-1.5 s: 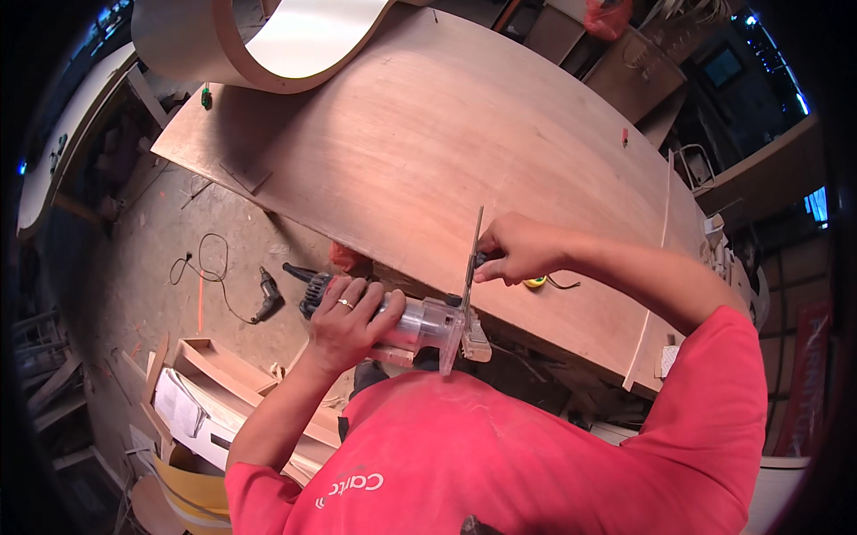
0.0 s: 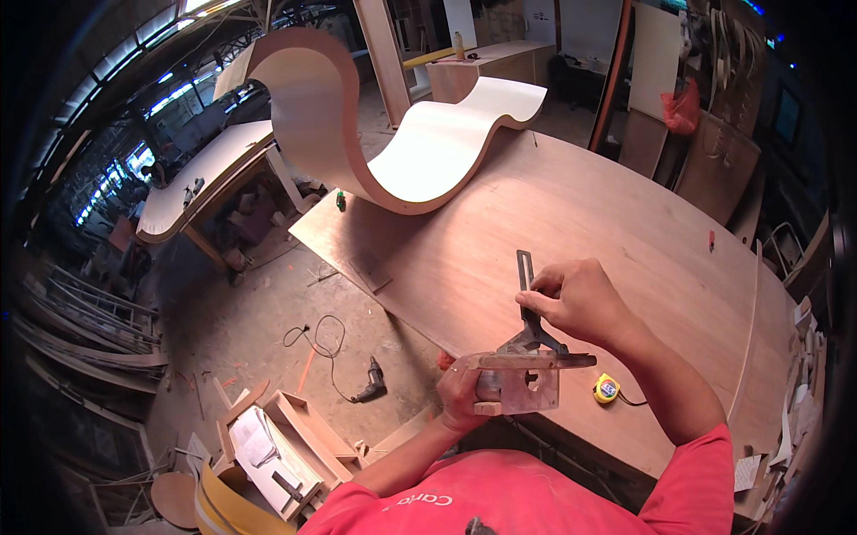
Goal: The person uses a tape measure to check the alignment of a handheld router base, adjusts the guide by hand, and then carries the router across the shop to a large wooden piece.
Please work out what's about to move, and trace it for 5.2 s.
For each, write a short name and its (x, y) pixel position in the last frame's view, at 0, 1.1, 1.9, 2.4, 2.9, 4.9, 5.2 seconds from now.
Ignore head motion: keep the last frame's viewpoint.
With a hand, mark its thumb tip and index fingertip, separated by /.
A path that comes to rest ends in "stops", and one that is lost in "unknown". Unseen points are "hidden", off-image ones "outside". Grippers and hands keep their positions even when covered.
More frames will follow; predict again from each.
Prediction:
handheld trim router with edge guide: (512, 383) (518, 335) (504, 343) (486, 327) (499, 346) (542, 356) (538, 351)
yellow tape measure: (607, 389) (607, 389) (607, 389) (607, 387) (574, 376) (603, 330) (592, 328)
left hand: (513, 388)/(491, 359) (534, 383)/(507, 350) (490, 383)/(514, 302) (505, 366)/(498, 347) (515, 393)/(518, 357) (549, 391)/(552, 358) (551, 391)/(553, 353)
right hand: (526, 298)/(535, 288) (502, 398)/(498, 367) (506, 430)/(502, 378) (592, 395)/(613, 368) (569, 383)/(564, 350) (589, 325)/(583, 315) (588, 311)/(585, 312)

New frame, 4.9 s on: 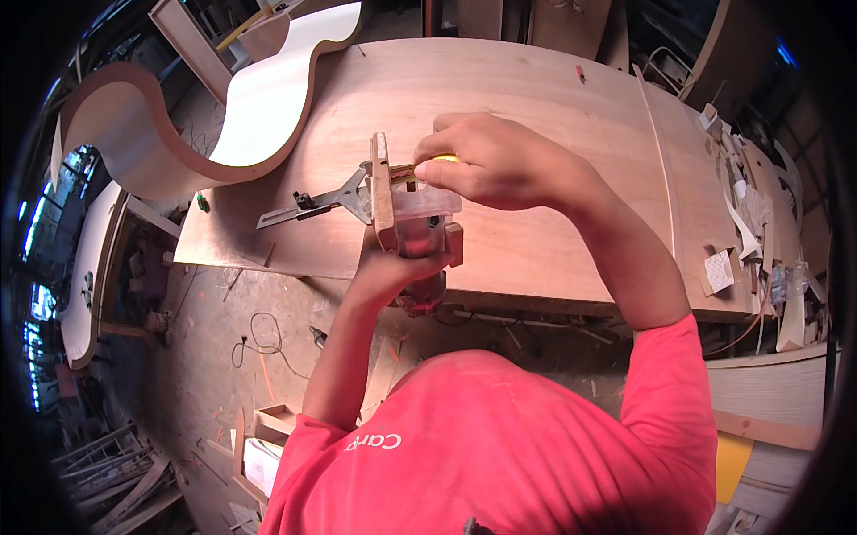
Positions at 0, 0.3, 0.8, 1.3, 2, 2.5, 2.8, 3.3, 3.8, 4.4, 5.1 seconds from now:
handheld trim router with edge guide: (418, 230) (412, 227) (416, 230) (413, 253) (424, 256) (400, 265) (398, 270) (369, 270) (395, 254) (414, 251) (408, 247)
yellow tape measure: (443, 162) (431, 166) (494, 210) (516, 227) (534, 241) (534, 241) (534, 241) (534, 241) (489, 252) (488, 241) (570, 191)
left hand: (444, 260)/(431, 228) (445, 259)/(430, 222) (443, 259)/(429, 224) (437, 288)/(421, 248) (459, 302)/(456, 250) (436, 310)/(426, 259) (437, 308)/(421, 257) (421, 298)/(402, 265) (430, 292)/(410, 244) (444, 292)/(427, 245) (437, 278)/(424, 246)
right hand: (430, 168)/(430, 166) (424, 156)/(432, 163) (416, 159)/(435, 166) (509, 224)/(516, 204) (345, 229)/(326, 225) (332, 270)/(337, 241) (316, 267)/(322, 240) (518, 192)/(525, 172) (484, 268)/(475, 233) (479, 260)/(478, 224) (547, 203)/(550, 181)

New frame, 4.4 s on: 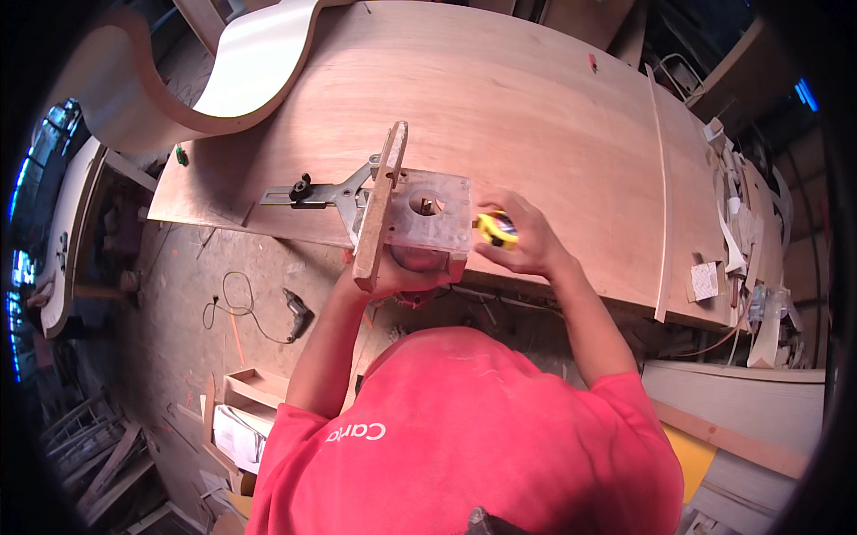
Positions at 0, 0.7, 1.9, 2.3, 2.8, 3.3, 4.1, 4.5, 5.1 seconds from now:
handheld trim router with edge guide: (419, 230) (413, 225) (416, 219) (416, 217) (421, 218) (424, 220) (422, 216) (430, 244) (428, 265)
yellow tape measure: (497, 229) (601, 197) (587, 186) (585, 186) (587, 188) (588, 189) (558, 228) (560, 244) (560, 244)
left hand: (448, 280)/(433, 225) (441, 264)/(430, 225) (446, 255)/(423, 197) (445, 249)/(429, 203) (447, 254)/(436, 214) (453, 255)/(444, 215) (452, 260)/(442, 217) (442, 299)/(438, 240) (440, 327)/(442, 247)
right hand: (484, 247)/(488, 209) (576, 204)/(579, 180) (559, 194)/(563, 172) (557, 194)/(561, 173) (560, 195)/(563, 173) (561, 197)/(563, 173) (545, 226)/(560, 208) (481, 179)/(470, 137) (409, 215)/(370, 194)

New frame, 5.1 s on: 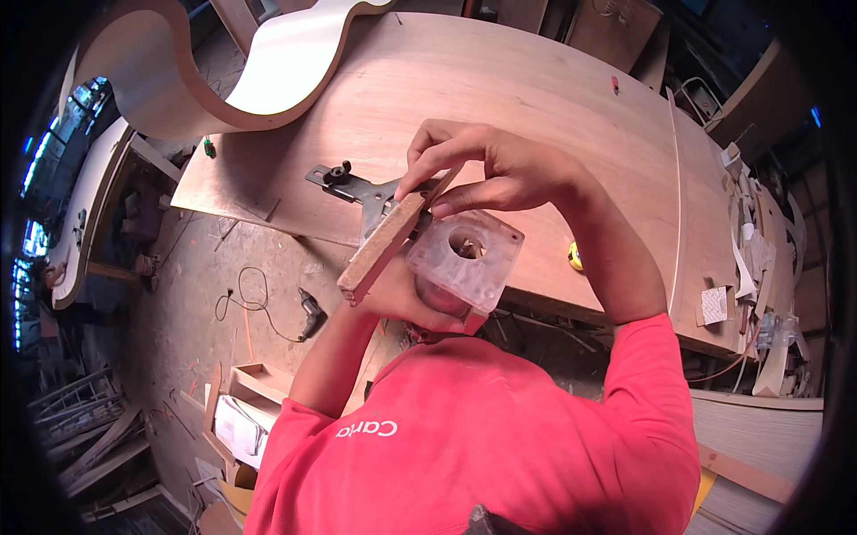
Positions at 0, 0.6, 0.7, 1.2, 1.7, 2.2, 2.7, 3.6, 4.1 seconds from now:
handheld trim router with edge guide: (451, 267) (453, 272) (454, 272) (454, 274) (452, 279) (463, 280) (454, 269) (418, 227) (441, 231)
yellow tape measure: (576, 255) (576, 255) (576, 255) (576, 255) (576, 255) (576, 255) (576, 255) (576, 252) (500, 253)
left hand: (458, 329)/(464, 254) (453, 333)/(469, 264) (453, 332)/(470, 267) (458, 334)/(475, 288) (455, 339)/(476, 297) (464, 338)/(478, 250) (460, 333)/(466, 249) (445, 266)/(432, 221) (458, 272)/(456, 229)
right hand: (438, 217)/(403, 195) (440, 219)/(412, 197) (441, 219)/(413, 196) (441, 218)/(413, 194) (441, 219)/(414, 199) (361, 173)/(359, 163) (370, 180)/(341, 176) (565, 252)/(582, 233) (496, 259)/(501, 231)

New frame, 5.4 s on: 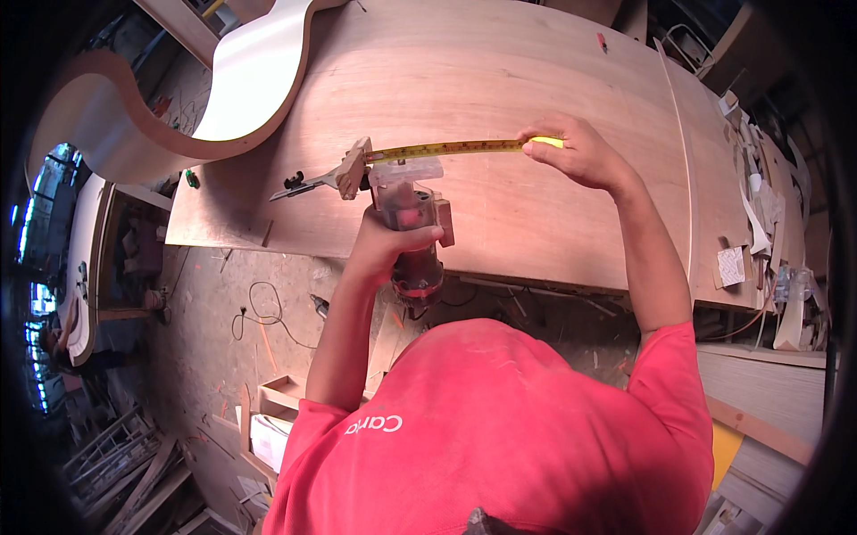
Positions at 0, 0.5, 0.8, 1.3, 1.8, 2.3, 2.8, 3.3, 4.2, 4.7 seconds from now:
handheld trim router with edge guide: (406, 214) (410, 214) (411, 215) (416, 214) (400, 224) (369, 270) (341, 286) (277, 384) (209, 445) (191, 443)
yellow tape measure: (545, 143) (553, 141) (555, 142) (562, 146) (564, 181) (555, 199) (551, 199) (555, 207) hidden hidden
left hand: (438, 236)/(429, 208) (441, 238)/(428, 208) (443, 237)/(430, 208) (448, 238)/(435, 208) (436, 257)/(412, 225) (402, 302)/(357, 266) (367, 321)/(314, 280) (309, 384)/(277, 361) (225, 441)/(199, 426) (205, 441)/(182, 425)
right hand: (527, 150)/(524, 142) (535, 147)/(530, 137) (537, 150)/(532, 141) (543, 151)/(538, 141) (555, 173)/(552, 177) (545, 200)/(554, 179) (540, 196)/(556, 173) (485, 199)/(492, 175) (288, 283)/(278, 266) (260, 290)/(252, 276)

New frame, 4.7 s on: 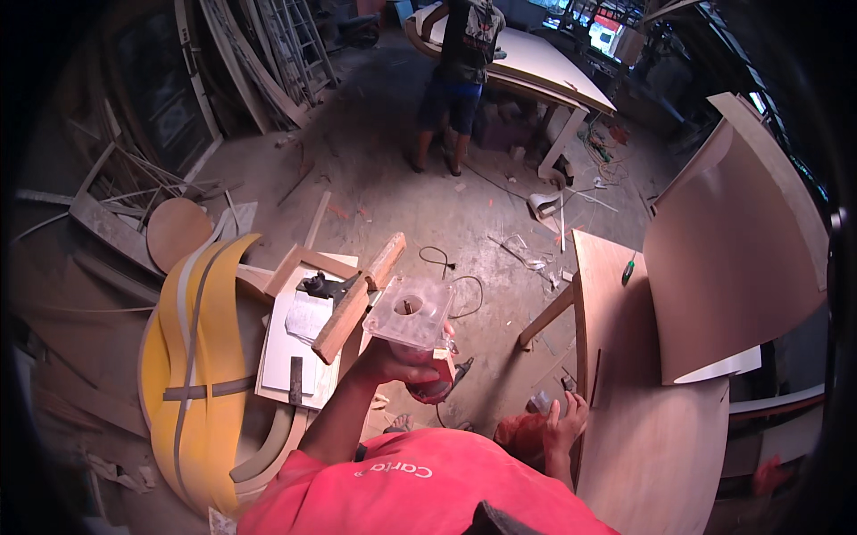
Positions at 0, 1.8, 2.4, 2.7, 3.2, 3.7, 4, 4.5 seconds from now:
handheld trim router with edge guide: (412, 334) (477, 179) (427, 86) (421, 75) (427, 61) (423, 49) (417, 41) (407, 35)
left hand: (431, 381)/(442, 322) (485, 189)/(480, 167) (433, 93)/(434, 84) (429, 81)/(425, 72) (434, 64)/(425, 60) (428, 51)/(423, 49) (420, 44)/(420, 41) (410, 37)/(410, 35)
right hand: (555, 404)/(568, 393) (534, 323)/(537, 321) (517, 215)/(520, 215) (506, 192)/(510, 194) (513, 194)/(515, 200) (511, 182)/(513, 188) (487, 188)/(490, 196) (475, 162)/(477, 168)

